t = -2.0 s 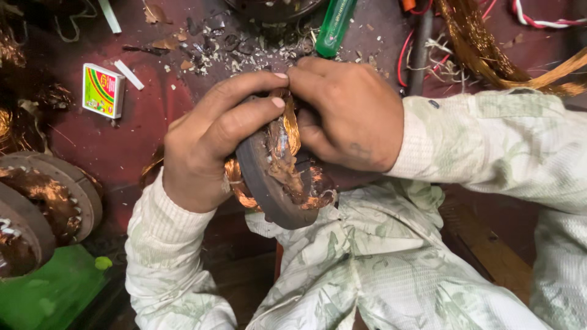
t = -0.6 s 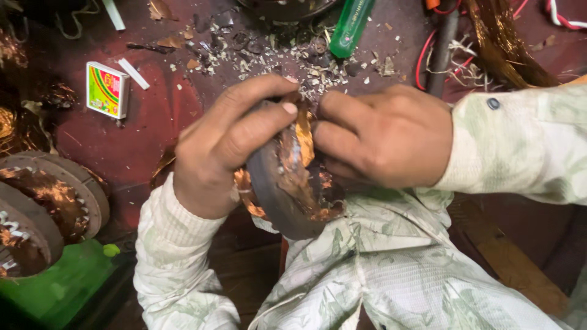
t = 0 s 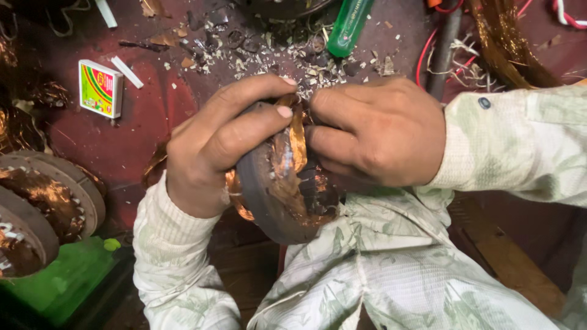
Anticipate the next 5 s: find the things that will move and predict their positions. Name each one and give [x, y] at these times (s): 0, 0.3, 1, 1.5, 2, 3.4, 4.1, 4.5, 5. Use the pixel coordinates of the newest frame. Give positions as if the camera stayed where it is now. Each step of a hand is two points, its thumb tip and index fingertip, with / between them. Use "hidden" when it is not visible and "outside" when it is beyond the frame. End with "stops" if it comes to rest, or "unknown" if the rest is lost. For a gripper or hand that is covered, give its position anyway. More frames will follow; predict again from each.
motor stator with copper coils: [280, 181] [277, 173] [269, 160] [260, 154] [249, 126] [271, 160] [281, 154] [271, 171] [291, 151]
left hand: [291, 142]/[281, 107] [293, 136]/[280, 99] [250, 165]/[202, 134] [270, 172]/[257, 134] [273, 163]/[267, 126] [286, 169]/[268, 125] [295, 181]/[261, 118] [274, 173]/[250, 117] [267, 170]/[259, 130]
right hand: [326, 160]/[323, 137] [320, 155]/[315, 134] [316, 154]/[322, 130] [331, 151]/[320, 130] [296, 139]/[295, 117] [313, 161]/[323, 137] [322, 154]/[313, 124] [338, 173]/[324, 145] [331, 166]/[337, 133]

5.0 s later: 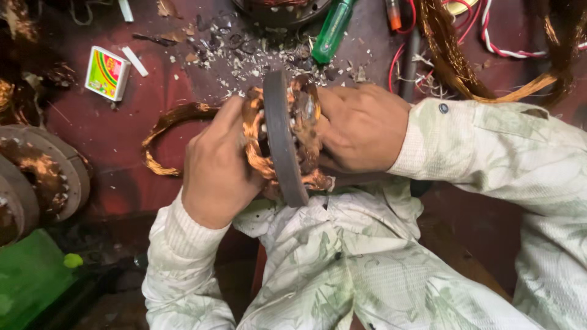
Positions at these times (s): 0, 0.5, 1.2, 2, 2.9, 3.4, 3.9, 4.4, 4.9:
motor stator with copper coils: [284, 138] [281, 144] [276, 149] [300, 146] [276, 158] [282, 144] [286, 148] [288, 145] [293, 150]
left hand: [262, 153]/[259, 113] [260, 159]/[257, 104] [250, 180]/[251, 164] [205, 210]/[179, 175] [292, 121]/[304, 77] [297, 125]/[297, 68] [293, 128]/[291, 73] [295, 131]/[289, 68] [298, 145]/[296, 71]
right hand: [318, 156]/[323, 125] [329, 154]/[323, 127] [336, 147]/[307, 132] [347, 135]/[328, 124] [375, 140]/[334, 132] [325, 126]/[336, 90] [336, 121]/[339, 94] [332, 132]/[326, 106] [328, 130]/[339, 111]

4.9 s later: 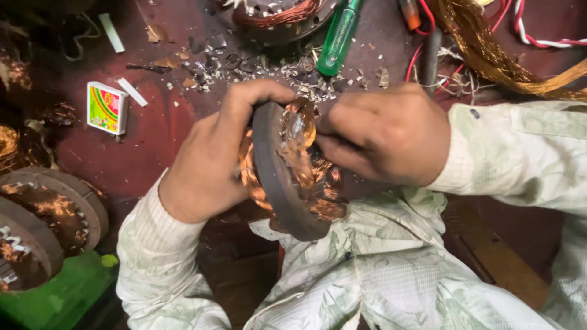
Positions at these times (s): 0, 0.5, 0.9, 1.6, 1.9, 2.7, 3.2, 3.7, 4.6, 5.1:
motor stator with copper coils: [288, 170] [290, 166] [293, 166] [297, 164] [294, 155] [261, 134] [260, 119] [261, 128] [259, 122] [258, 119]
left hand: [293, 163]/[280, 91] [300, 155]/[285, 89] [297, 159]/[281, 93] [275, 168]/[252, 114] [293, 173]/[227, 112] [268, 161]/[173, 131] [261, 157]/[186, 120] [257, 173]/[195, 128] [255, 171]/[202, 122] [247, 171]/[200, 120]
right hand: [326, 142]/[335, 124] [332, 157]/[325, 125] [329, 157]/[329, 131] [339, 112]/[331, 83] [308, 187]/[280, 133] [334, 212]/[314, 201] [313, 143]/[300, 127] [293, 151]/[294, 134] [291, 143]/[285, 134] [289, 144]/[280, 131]

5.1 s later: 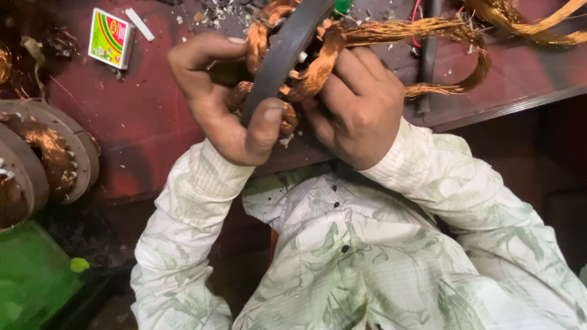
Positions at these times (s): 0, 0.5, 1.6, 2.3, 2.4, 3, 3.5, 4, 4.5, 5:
motor stator with copper coils: [287, 57] [284, 59] [291, 58] [289, 59] [281, 54] [280, 59] [300, 89] [291, 114] [311, 117] [281, 114]
left hand: [273, 107]/[223, 52] [260, 101]/[218, 44] [265, 107]/[242, 43] [257, 104]/[240, 37] [247, 98]/[235, 33] [236, 94]/[230, 37] [233, 75]/[238, 13] [274, 124]/[273, 23] [319, 125]/[334, 28] [251, 128]/[244, 75]
right hand: [310, 96]/[308, 74] [306, 93]/[314, 82] [308, 103]/[308, 83] [305, 105]/[305, 84] [300, 102]/[303, 82] [325, 151]/[327, 119] [333, 147]/[370, 75] [312, 182]/[342, 157] [364, 115]/[374, 83] [327, 115]/[331, 98]

